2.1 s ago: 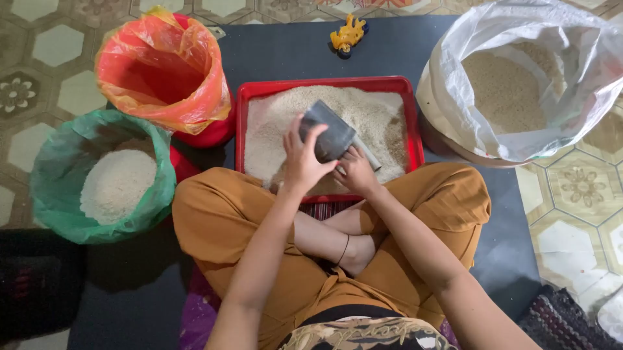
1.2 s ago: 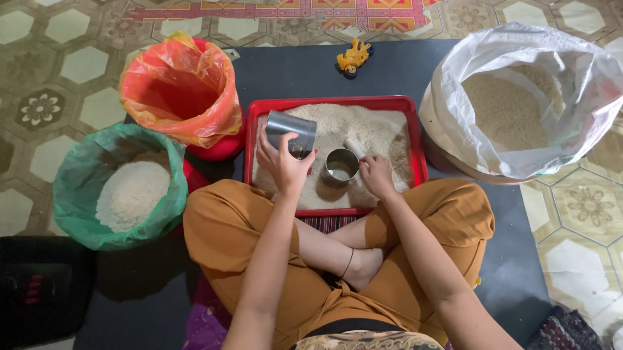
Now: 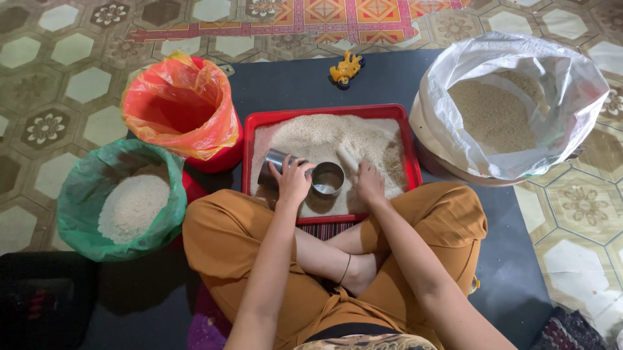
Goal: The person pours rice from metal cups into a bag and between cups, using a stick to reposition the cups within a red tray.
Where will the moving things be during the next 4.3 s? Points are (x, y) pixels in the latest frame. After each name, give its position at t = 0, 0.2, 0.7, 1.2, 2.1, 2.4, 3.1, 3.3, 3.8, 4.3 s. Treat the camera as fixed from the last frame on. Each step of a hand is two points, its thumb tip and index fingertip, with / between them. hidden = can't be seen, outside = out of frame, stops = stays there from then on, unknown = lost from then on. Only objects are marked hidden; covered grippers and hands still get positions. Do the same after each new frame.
plain shiny steel cup: (327, 180) (327, 180) (327, 180) (329, 176) (187, 153) (120, 181) (112, 194) (171, 166) (332, 170) (328, 183)
white cylindrical stick: (351, 162) (345, 159) (328, 168) (359, 170) (353, 173) (351, 170) (374, 157) (374, 157) (376, 151) (374, 158)
left hand: (310, 176)/(315, 169) (310, 174)/(312, 170) (313, 173)/(309, 170) (348, 193)/(334, 155) (206, 147)/(140, 158) (80, 204)/(89, 178) (78, 225)/(82, 189) (138, 166)/(143, 162) (338, 185)/(328, 179) (305, 170)/(292, 151)
right hand: (354, 176)/(360, 168) (351, 172)/(356, 162) (337, 184)/(343, 174) (364, 187)/(374, 182) (358, 191)/(367, 183) (357, 186)/(366, 182) (370, 177)/(381, 168) (367, 176)/(381, 167) (357, 171)/(365, 159) (325, 191)/(328, 183)

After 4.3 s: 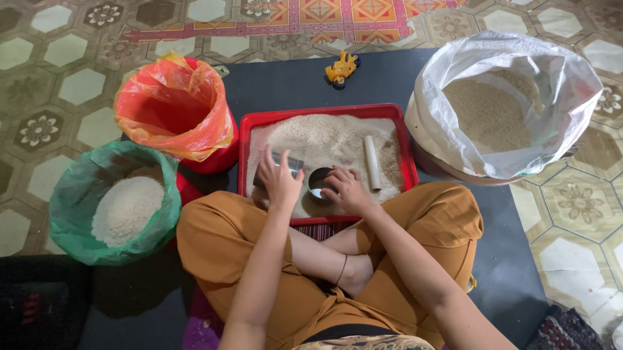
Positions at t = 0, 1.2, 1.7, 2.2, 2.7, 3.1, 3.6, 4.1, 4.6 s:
dark metal cup with gold label: (278, 171) (283, 167) (284, 166) (286, 157) (290, 158) (292, 158) (296, 158) (303, 144) (311, 138)
plain shiny steel cup: (323, 184) (323, 183) (323, 181) (335, 165) (349, 159) (343, 164) (341, 159) (326, 169) (324, 171)
left hand: (302, 171)/(289, 152) (305, 179)/(280, 156) (304, 180)/(282, 155) (305, 176)/(282, 147) (312, 176)/(285, 148) (312, 173)/(287, 144) (311, 161)/(278, 142) (318, 170)/(300, 134) (324, 167)/(310, 138)
right hand: (321, 191)/(325, 184) (328, 203)/(330, 192) (329, 202)/(330, 192) (334, 180)/(338, 181) (344, 171)/(353, 172) (344, 170)/(348, 178) (359, 159)/(351, 163) (320, 181)/(326, 182) (351, 165)/(358, 160)

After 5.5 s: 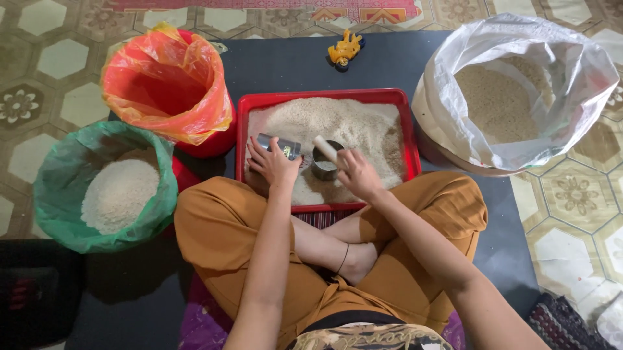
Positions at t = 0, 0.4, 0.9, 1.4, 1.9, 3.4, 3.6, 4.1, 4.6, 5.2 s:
dark metal cup with gold label: (278, 152) (274, 155) (274, 155) (274, 155) (274, 155) (274, 155) (274, 155) (274, 155) (282, 151) (302, 144)
plain shiny steel cup: (327, 160) (332, 158) (333, 155) (280, 90) (141, 109) (182, 141) (308, 148) (332, 170) (345, 153) (349, 153)
white cylindrical stick: (330, 153) (361, 133) (378, 108) (361, 124) (359, 131) (374, 139) stops
left hand: (304, 156)/(277, 141) (347, 170)/(328, 139) (344, 175)/(329, 139) (303, 112)/(264, 80) (154, 130)/(88, 110) (133, 147)/(148, 136) (328, 147)/(287, 122) (303, 149)/(283, 128) (305, 163)/(273, 130) (318, 159)/(290, 126)
right hand: (341, 171)/(338, 153) (367, 148)/(370, 133) (386, 121)/(387, 114) (363, 129)/(356, 126) (377, 138)/(372, 124) (349, 173)/(348, 161) (356, 170)/(358, 170) (331, 176)/(330, 163) (341, 172)/(342, 163) (348, 153)/(344, 156)

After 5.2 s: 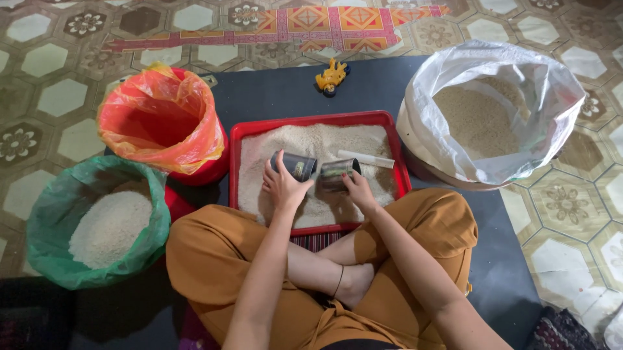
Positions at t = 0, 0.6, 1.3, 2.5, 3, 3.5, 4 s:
dark metal cup with gold label: (294, 168) (281, 153) (311, 147) (261, 144) (272, 166) (262, 168) (262, 168)
plain shiny steel cup: (341, 175) (334, 178) (324, 177) (324, 177) (324, 177) (324, 173) (284, 140)
white cylindrical stick: (368, 159) (368, 159) (363, 156) (321, 168) (358, 158) stops
left hand: (311, 181)/(282, 150) (291, 161)/(250, 155) (324, 177)/(310, 142) (282, 159)/(247, 140) (294, 179)/(277, 156) (335, 190)/(320, 185) (308, 154)/(281, 161)
right hand: (340, 174)/(337, 177) (328, 195)/(331, 194) (366, 162)/(371, 150) (332, 181)/(335, 170) (355, 179)/(363, 164) (349, 185)/(357, 171) (350, 186)/(357, 173)

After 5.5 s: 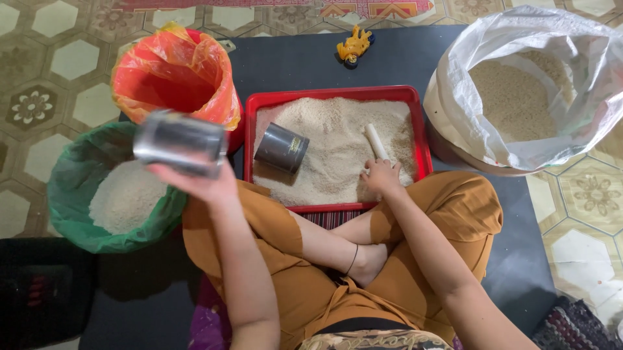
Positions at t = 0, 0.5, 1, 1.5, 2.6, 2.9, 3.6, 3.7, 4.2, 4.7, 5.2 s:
dark metal cup with gold label: (281, 149) (281, 149) (281, 149) (282, 144) (302, 142) (306, 148) (316, 122) (326, 125) (328, 126) (290, 136) (287, 147)
plain shiny steel cup: (181, 143) (348, 147) (337, 171) (331, 172) (360, 149) (350, 152) (341, 159) (345, 159) (340, 159) stops
white cylindrical stick: (377, 145) (378, 142) (383, 144) (383, 144) (383, 144) (383, 144) (383, 144) (383, 144) (376, 135) (375, 138) (356, 130)
left hand: (142, 159)/(149, 131) (354, 170)/(334, 155) (330, 151)/(325, 141) (313, 158)/(282, 133) (321, 157)/(288, 123) (320, 150)/(282, 127) (329, 145)/(295, 109) (336, 152)/(312, 113) (337, 155)/(325, 120) (310, 151)/(290, 129) (311, 152)/(289, 135)
right hand: (362, 173)/(368, 169) (367, 157)/(368, 152) (350, 158)/(354, 144) (320, 190)/(324, 168) (356, 152)/(353, 153) (358, 145)/(352, 148) (335, 177)/(338, 173) (333, 176)/(337, 171) (356, 151)/(354, 147) (375, 153)/(383, 142) (360, 148)/(365, 135)

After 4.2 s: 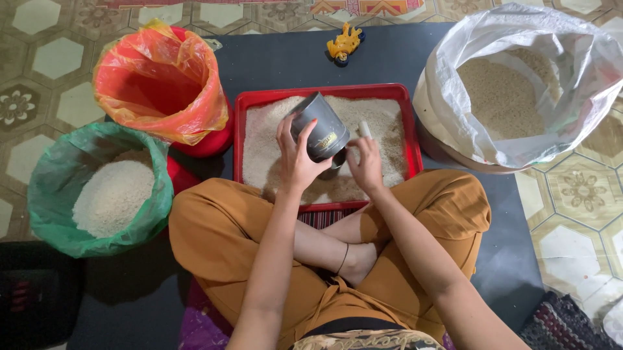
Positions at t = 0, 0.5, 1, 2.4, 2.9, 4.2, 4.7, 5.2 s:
dark metal cup with gold label: (318, 126) (281, 136) (278, 147) (273, 153) stops
plain shiny steel cup: (334, 161) (334, 161) (334, 161) (318, 133) (207, 110) (79, 183) (77, 191) (74, 182)
white cylindrical stick: (367, 135) (368, 136) (348, 130) (346, 150) (344, 145) (362, 156) stops
left hand: (330, 155)/(316, 119) (302, 151)/(282, 128) (304, 151)/(281, 135) (336, 144)/(311, 138) (225, 107)/(188, 127) (71, 218)/(83, 178) (76, 213)/(83, 175) (106, 182)/(87, 162)
right hand: (349, 150)/(347, 145) (369, 150)/(376, 139) (353, 147)/(358, 133) (352, 158)/(352, 155) (345, 148)/(342, 148) (358, 165)/(359, 169) stops

